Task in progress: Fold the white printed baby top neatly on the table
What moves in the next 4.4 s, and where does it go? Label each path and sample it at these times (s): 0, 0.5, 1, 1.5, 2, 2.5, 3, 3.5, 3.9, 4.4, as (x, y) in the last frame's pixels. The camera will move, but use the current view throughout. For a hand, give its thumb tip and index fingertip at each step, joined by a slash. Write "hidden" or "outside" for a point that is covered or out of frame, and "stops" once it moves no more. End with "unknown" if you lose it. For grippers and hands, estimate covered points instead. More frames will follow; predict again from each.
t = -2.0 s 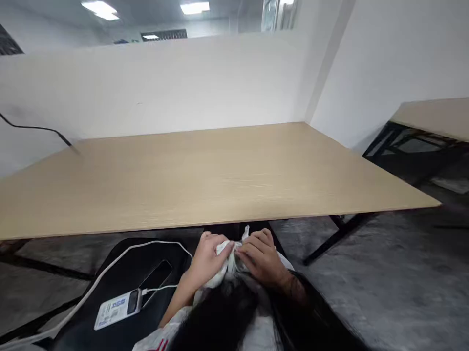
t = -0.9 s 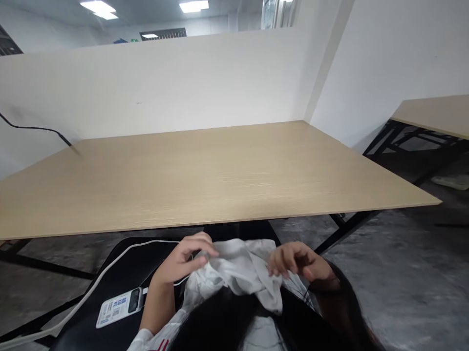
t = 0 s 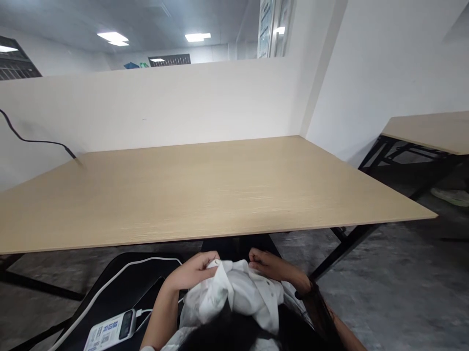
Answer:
white printed baby top: (240, 290) (248, 253) (238, 195) (233, 197) stops
left hand: (223, 269)/(217, 273) (202, 237)/(196, 242) (208, 163)/(204, 160) (217, 185)/(208, 177) (224, 176)/(219, 181) (230, 185)/(229, 182) (226, 181)/(228, 183) stops
right hand: (252, 267)/(253, 268) (288, 223)/(297, 227) (251, 154)/(258, 160) (241, 181)/(244, 174) (230, 180)/(233, 180) (233, 178)/(233, 179) (233, 183)/(231, 181) (233, 178)/(231, 178) (232, 175)/(230, 175) (229, 179)/(228, 178)

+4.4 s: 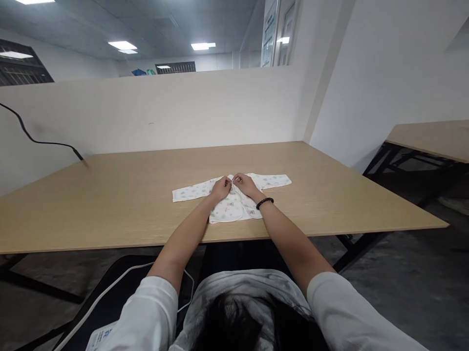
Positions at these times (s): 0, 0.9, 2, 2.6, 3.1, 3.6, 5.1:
left hand: (229, 185)/(231, 185) (229, 185)/(230, 187) (227, 187)/(231, 187) (235, 193)/(233, 194) (235, 195)/(233, 194) (235, 195)/(233, 195) (234, 193)/(230, 192)
right hand: (234, 183)/(233, 182) (236, 185)/(233, 186) (232, 195)/(235, 194) (236, 190)/(239, 192) (234, 191)/(239, 191) (234, 189)/(238, 190) (239, 192)/(236, 192)

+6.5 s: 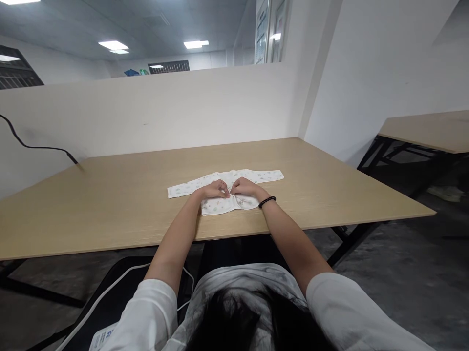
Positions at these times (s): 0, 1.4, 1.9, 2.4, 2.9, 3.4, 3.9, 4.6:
left hand: (229, 198)/(228, 197) (229, 199)/(228, 197) (228, 196)/(226, 193) (228, 196)/(226, 194) (230, 190)/(228, 182) (227, 188)/(228, 180) (231, 192)/(227, 179) (202, 184)/(202, 180)
right hand: (234, 194)/(234, 196) (233, 196)/(235, 197) (232, 197)/(234, 197) (232, 195)/(233, 197) (229, 197)/(236, 196) (232, 205)/(230, 205) (239, 182)/(242, 176) (261, 177)/(258, 175)

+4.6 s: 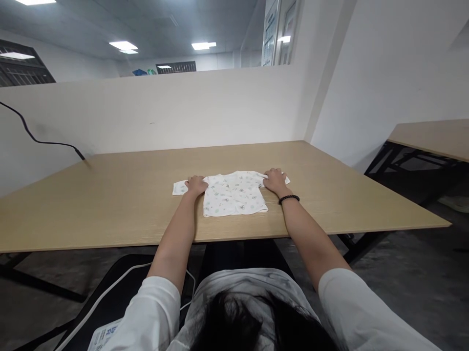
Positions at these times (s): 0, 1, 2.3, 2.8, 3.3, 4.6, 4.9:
white printed baby top: (234, 194) (235, 178) (236, 184) (235, 185) stops
left hand: (206, 185)/(206, 181) (205, 178)/(203, 180) (226, 187)/(220, 180) (190, 185)/(183, 183) unknown

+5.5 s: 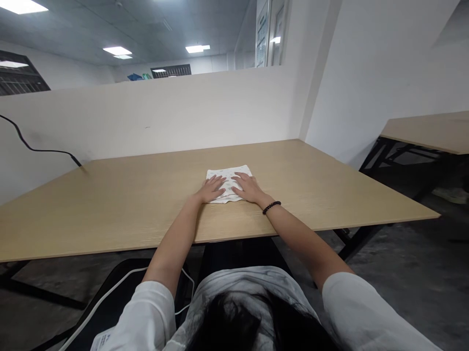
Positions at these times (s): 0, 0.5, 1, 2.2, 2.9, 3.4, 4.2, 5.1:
white printed baby top: (229, 184) (231, 185) (233, 199) (236, 189) (239, 192) stops
left hand: (225, 190)/(226, 181) (232, 200)/(233, 189) (232, 240)/(238, 212) (218, 180)/(212, 181) (236, 198)/(239, 184) (239, 205)/(236, 190) (238, 205)/(238, 191) (227, 190)/(227, 186)
right hand: (233, 190)/(231, 182) (229, 204)/(230, 185) (248, 243)/(239, 208) (254, 177)/(256, 179) (249, 182)/(249, 178) (240, 197)/(237, 197) (246, 190)/(241, 184) (258, 184)/(254, 184)

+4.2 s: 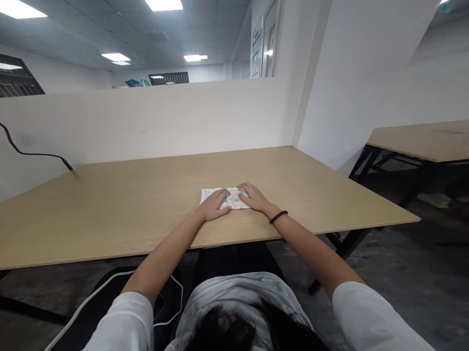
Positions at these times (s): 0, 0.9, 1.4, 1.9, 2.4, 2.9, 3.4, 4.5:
white printed baby top: (231, 198) (233, 198) (227, 199) (229, 198) (229, 201) (228, 201) (226, 203) (229, 295)
left hand: (231, 210)/(232, 196) (222, 195)/(222, 191) (219, 198)/(214, 191) (208, 194)/(204, 192) (207, 192)/(208, 190) (204, 193)/(205, 189) (213, 195)/(217, 189) (232, 278)/(230, 282)
right hand: (240, 195)/(235, 189) (252, 189)/(248, 189) (232, 192)/(232, 186) (249, 188)/(249, 186) (247, 190)/(250, 189) (247, 186)/(246, 187) (235, 196)/(226, 192) (238, 277)/(236, 280)

